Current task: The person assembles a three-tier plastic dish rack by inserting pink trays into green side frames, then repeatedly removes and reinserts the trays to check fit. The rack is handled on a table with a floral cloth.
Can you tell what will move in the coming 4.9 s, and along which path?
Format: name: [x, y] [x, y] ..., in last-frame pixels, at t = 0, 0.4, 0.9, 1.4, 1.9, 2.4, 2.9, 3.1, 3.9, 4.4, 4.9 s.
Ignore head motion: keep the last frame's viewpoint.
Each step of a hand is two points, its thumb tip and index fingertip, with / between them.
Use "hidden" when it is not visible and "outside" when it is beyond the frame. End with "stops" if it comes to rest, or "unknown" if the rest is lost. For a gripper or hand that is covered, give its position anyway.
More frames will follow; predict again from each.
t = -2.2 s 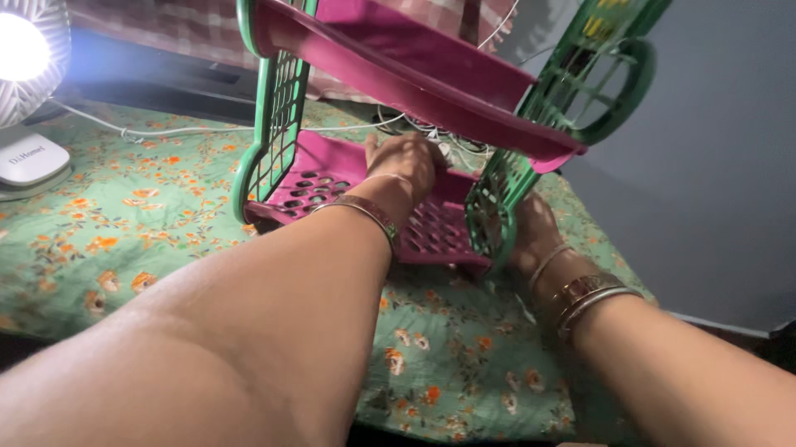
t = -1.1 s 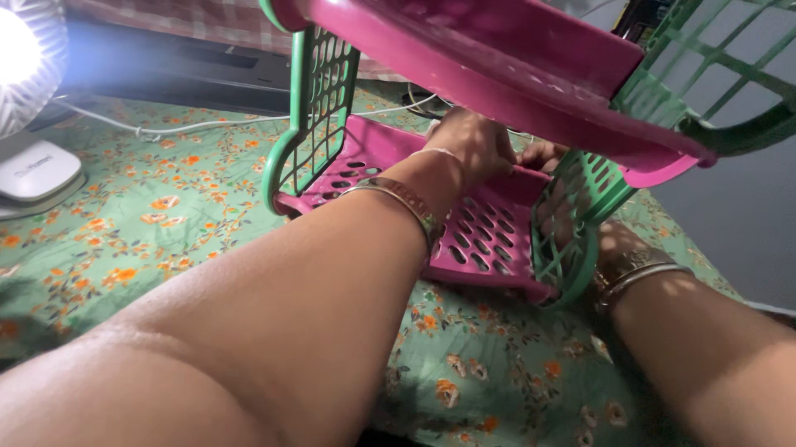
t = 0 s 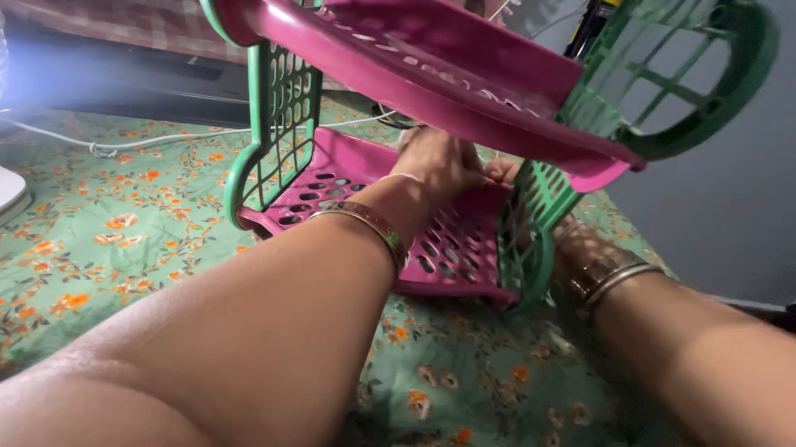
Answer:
pink and green three-tier plastic dish rack: [435, 81] [444, 79] [445, 80] [452, 88] [459, 87] [429, 66] [454, 48] [445, 45] [430, 57] [427, 49] [414, 50]
left hand: [478, 181]/[473, 171] [476, 227]/[472, 230] [504, 321]/[491, 322] [508, 305]/[494, 307] [490, 306]/[500, 309] [541, 341]/[488, 303] [559, 51]/[567, 67] [531, 26]/[535, 45] [538, 27]/[526, 47] [528, 38]/[517, 50] [522, 43]/[522, 53]
right hand: [497, 178]/[489, 176] [549, 198]/[543, 210] [610, 202]/[530, 216] [612, 181]/[522, 189] [608, 179]/[518, 166] [660, 154]/[557, 163] [740, 56]/[677, 55] [755, 60]/[672, 68] [762, 68]/[683, 83] [795, 69]/[704, 87] outside/[722, 27]

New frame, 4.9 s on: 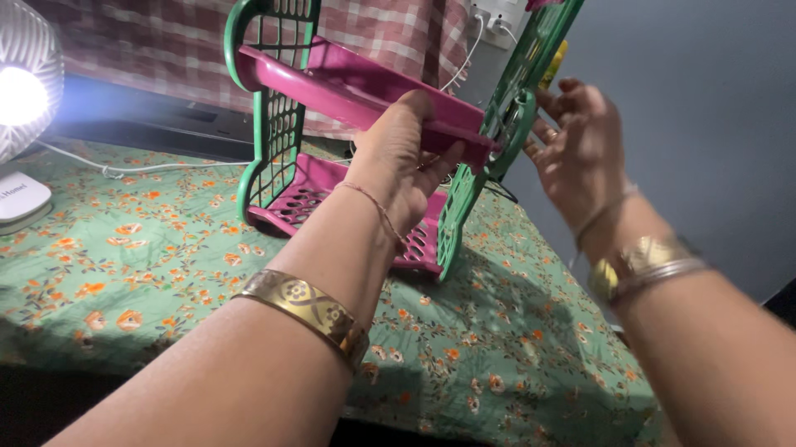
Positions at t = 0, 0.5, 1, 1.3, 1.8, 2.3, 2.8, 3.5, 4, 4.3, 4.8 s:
left hand: [436, 100]/[438, 105] [409, 70]/[380, 99] [380, 123]/[422, 123] [382, 107]/[411, 96] [377, 99]/[415, 81] [374, 96]/[417, 79] [378, 91]/[419, 75] [396, 78]/[424, 67] [312, 119]/[381, 129] [330, 82]/[370, 97] [464, 105]/[415, 105]
right hand: [553, 73]/[547, 99] [504, 93]/[493, 102] [482, 95]/[477, 88] [472, 107]/[467, 110] [479, 111]/[472, 114] [479, 137]/[478, 121] [487, 125]/[478, 100] [500, 140]/[485, 126] [528, 114]/[512, 118] [549, 90]/[507, 113] [538, 100]/[521, 105]

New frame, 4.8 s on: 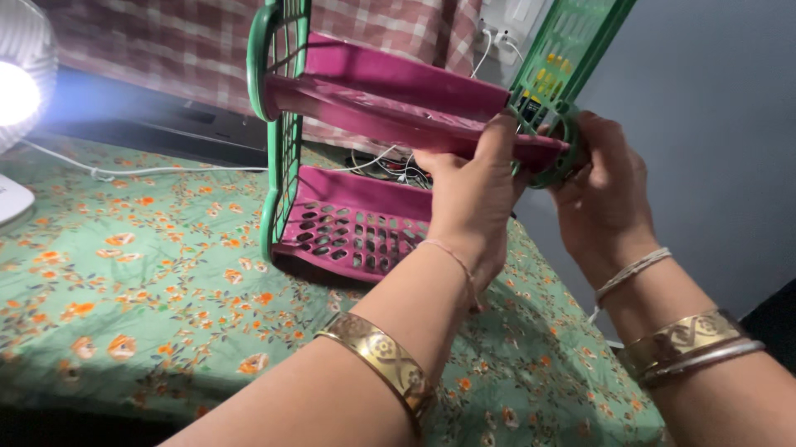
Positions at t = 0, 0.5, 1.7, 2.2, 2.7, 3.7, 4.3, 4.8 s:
pink and green three-tier plastic dish rack: [408, 109] [412, 114] [416, 124] [417, 120] [413, 117] [441, 112] [461, 137] [439, 136]
left hand: [508, 121]/[443, 116] [504, 100]/[438, 113] [521, 143]/[509, 145] [444, 84]/[384, 131] [475, 121]/[438, 139] [512, 102]/[490, 113] [579, 57]/[585, 83] [503, 97]/[491, 102]
right hand: [591, 119]/[568, 124] [579, 133]/[570, 139] [602, 114]/[556, 127] [607, 119]/[550, 124] [598, 88]/[527, 112] [591, 73]/[564, 86] [594, 123]/[578, 129] [654, 129]/[618, 133]

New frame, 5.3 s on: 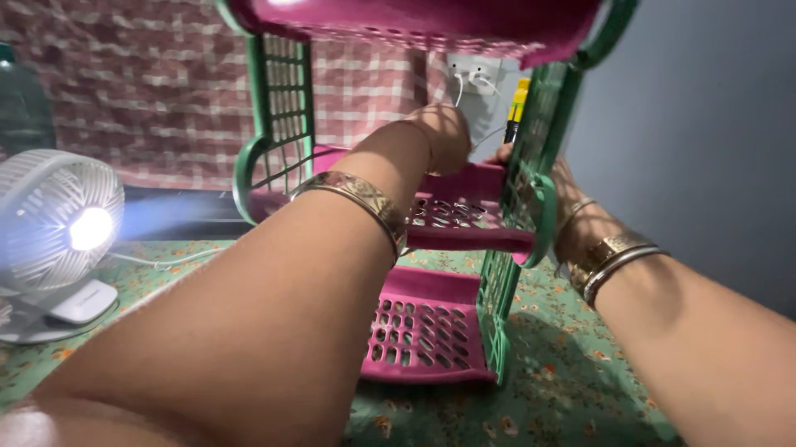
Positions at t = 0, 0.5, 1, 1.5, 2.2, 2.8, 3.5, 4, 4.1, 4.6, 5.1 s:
pink and green three-tier plastic dish rack: [408, 205] [409, 214] [408, 214] [410, 213] [399, 216] [401, 211] [395, 195] [419, 152] [420, 146] [423, 139] [408, 195]
left hand: [445, 155]/[442, 152] [442, 187]/[451, 182] [445, 192]/[451, 187] [453, 195]/[456, 191] [423, 150]/[408, 174] [451, 202]/[424, 236] outside [440, 94]/[418, 115] [430, 124]/[410, 135] [420, 178]/[421, 169] [423, 288]/[425, 287]
right hand: [504, 152]/[494, 167] [500, 154]/[498, 167] [500, 166]/[498, 163] [500, 159]/[489, 162] [617, 115]/[536, 140] [563, 88]/[547, 90] [572, 94]/[570, 72] [543, 142]/[565, 106] [548, 159]/[567, 122] [600, 148]/[547, 152] [546, 270]/[549, 263]

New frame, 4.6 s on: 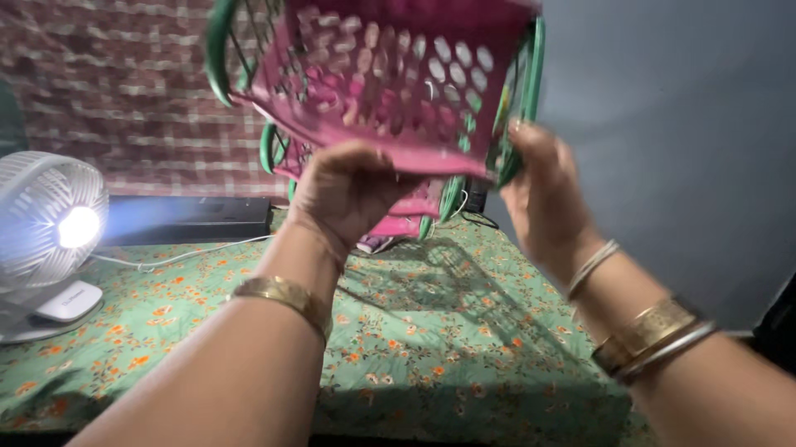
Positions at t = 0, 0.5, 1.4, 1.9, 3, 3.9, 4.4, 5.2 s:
pink and green three-tier plastic dish rack: [386, 118] [378, 171] [378, 257] [355, 261] stops
left hand: [384, 151]/[385, 144] [391, 251]/[393, 251] [401, 297]/[353, 335] [479, 270]/[454, 241] [474, 234]/[449, 229] [494, 249]/[449, 242] stops
right hand: [512, 123]/[484, 131] [490, 231]/[494, 228] [489, 273]/[522, 217] [479, 282]/[506, 223] [492, 262]/[502, 214] [498, 269]/[501, 224] [504, 267]/[507, 225] [498, 265]/[499, 222]

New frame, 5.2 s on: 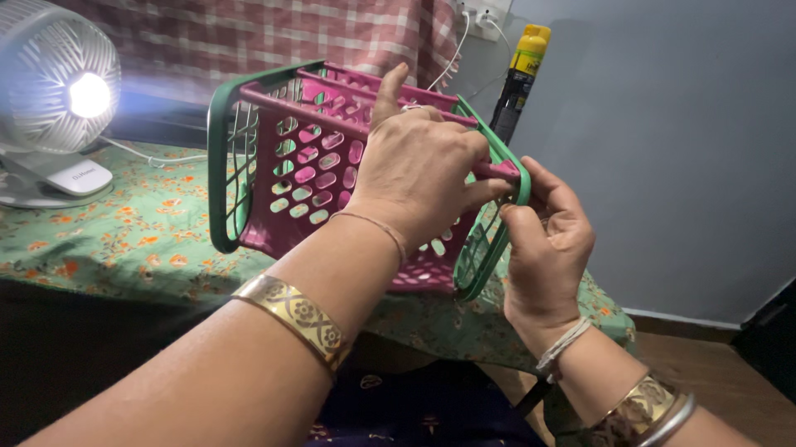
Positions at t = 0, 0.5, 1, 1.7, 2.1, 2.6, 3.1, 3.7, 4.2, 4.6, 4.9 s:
left hand: [506, 187]/[468, 178] [496, 174]/[476, 153] [505, 186]/[460, 175] [509, 186]/[463, 172] [505, 170]/[467, 167] [491, 167]/[472, 176] [500, 175]/[476, 176] [512, 169]/[488, 138] [448, 112]/[377, 74] [393, 105]/[402, 133] [438, 126]/[459, 159]
right hand: [512, 205]/[522, 162] [515, 122]/[500, 135] [523, 194]/[517, 148] [530, 193]/[523, 156] [526, 200]/[520, 156] [532, 204]/[531, 163] [527, 195]/[525, 156] [557, 97]/[502, 132] [561, 76]/[511, 137] [546, 56]/[493, 132] [546, 52]/[498, 137]

